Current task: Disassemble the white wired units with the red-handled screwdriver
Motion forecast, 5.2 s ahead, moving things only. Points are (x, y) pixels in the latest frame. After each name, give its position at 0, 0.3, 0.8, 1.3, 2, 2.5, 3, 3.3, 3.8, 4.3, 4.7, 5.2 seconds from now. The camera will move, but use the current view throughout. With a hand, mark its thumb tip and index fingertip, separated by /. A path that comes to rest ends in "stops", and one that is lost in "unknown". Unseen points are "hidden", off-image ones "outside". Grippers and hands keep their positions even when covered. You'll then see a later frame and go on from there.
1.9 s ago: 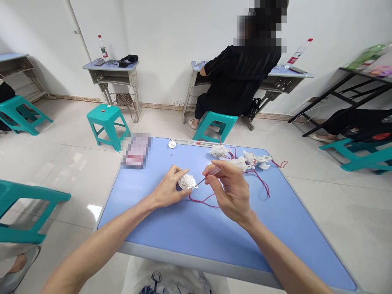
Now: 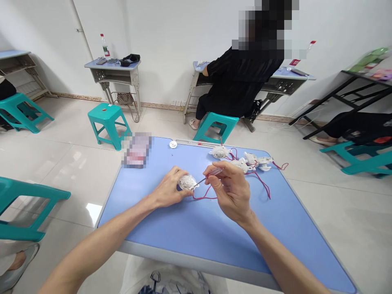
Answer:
right hand: (211, 178)/(212, 166) (206, 175)/(211, 166) (206, 172)/(210, 169) (211, 169)/(203, 162) (207, 170)/(211, 157) (206, 172)/(203, 170) (203, 171)/(210, 168) (211, 169)/(205, 162) (204, 171)/(206, 161) (208, 173)/(205, 165) (208, 173)/(203, 163) (208, 174)/(201, 165)

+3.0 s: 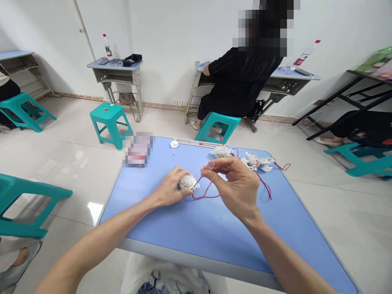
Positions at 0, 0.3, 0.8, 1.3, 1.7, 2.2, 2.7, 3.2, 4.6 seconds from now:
red-handled screwdriver: (203, 174) (205, 173) (206, 174) (205, 174) (205, 175) (203, 176) (230, 167) (228, 181) (213, 172)
right hand: (204, 170)/(210, 167) (212, 169)/(206, 161) (204, 170)/(206, 160) (208, 172)/(205, 164) (208, 172)/(204, 162) (209, 173)/(202, 163) (240, 169)/(243, 163) (237, 191)/(231, 190) (195, 186)/(195, 188)

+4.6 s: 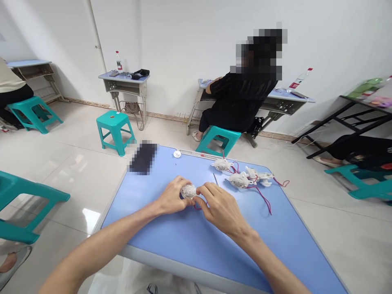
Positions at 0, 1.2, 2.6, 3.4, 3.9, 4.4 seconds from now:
right hand: (198, 195)/(198, 197) (201, 195)/(197, 194) (200, 196)/(196, 199) (203, 193)/(200, 196) (184, 166)/(181, 168) (177, 164)/(174, 168)

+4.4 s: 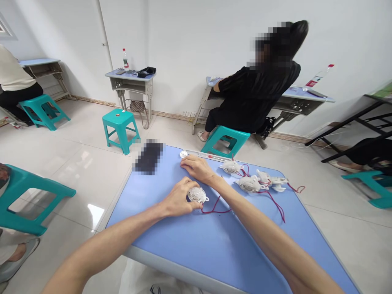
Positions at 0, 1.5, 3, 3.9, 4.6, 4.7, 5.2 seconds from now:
white round unit with red wire loop: (197, 195) (199, 195) (202, 197) (206, 200) stops
red-handled screwdriver: (227, 185) (227, 185) (227, 185) (233, 194) (250, 187) (256, 190) (265, 200)
left hand: (203, 208)/(202, 191) (204, 206)/(199, 191) (206, 211)/(209, 192) (210, 213)/(212, 196) (212, 215)/(209, 197) stops
right hand: (184, 164)/(180, 168) (199, 202)/(202, 184) (209, 201)/(207, 183) (232, 196)/(237, 196) (252, 191)/(246, 191) (259, 193)/(254, 193) (267, 196)/(258, 197)

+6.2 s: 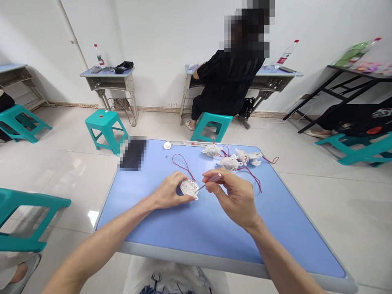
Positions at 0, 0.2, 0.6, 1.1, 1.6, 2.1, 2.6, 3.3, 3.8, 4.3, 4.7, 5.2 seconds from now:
right hand: (207, 181)/(204, 179) (207, 182)/(204, 180) (207, 182)/(204, 180) (205, 180)/(202, 170) (203, 177)/(197, 169) (204, 178)/(201, 172) (205, 178)/(203, 172) (208, 177)/(198, 170) (199, 178)/(196, 170) (208, 179)/(201, 169) (200, 182)/(197, 177) (209, 179)/(202, 172)

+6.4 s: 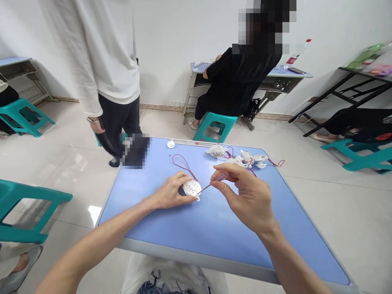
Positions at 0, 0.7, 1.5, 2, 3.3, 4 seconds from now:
red-handled screwdriver: (213, 182) (214, 182) (225, 179) (213, 183) (208, 174) (208, 174)
right hand: (214, 180)/(213, 169) (220, 182)/(214, 169) (236, 179)/(230, 169) (226, 197)/(212, 200) (200, 191)/(199, 196) (200, 192)/(198, 196)

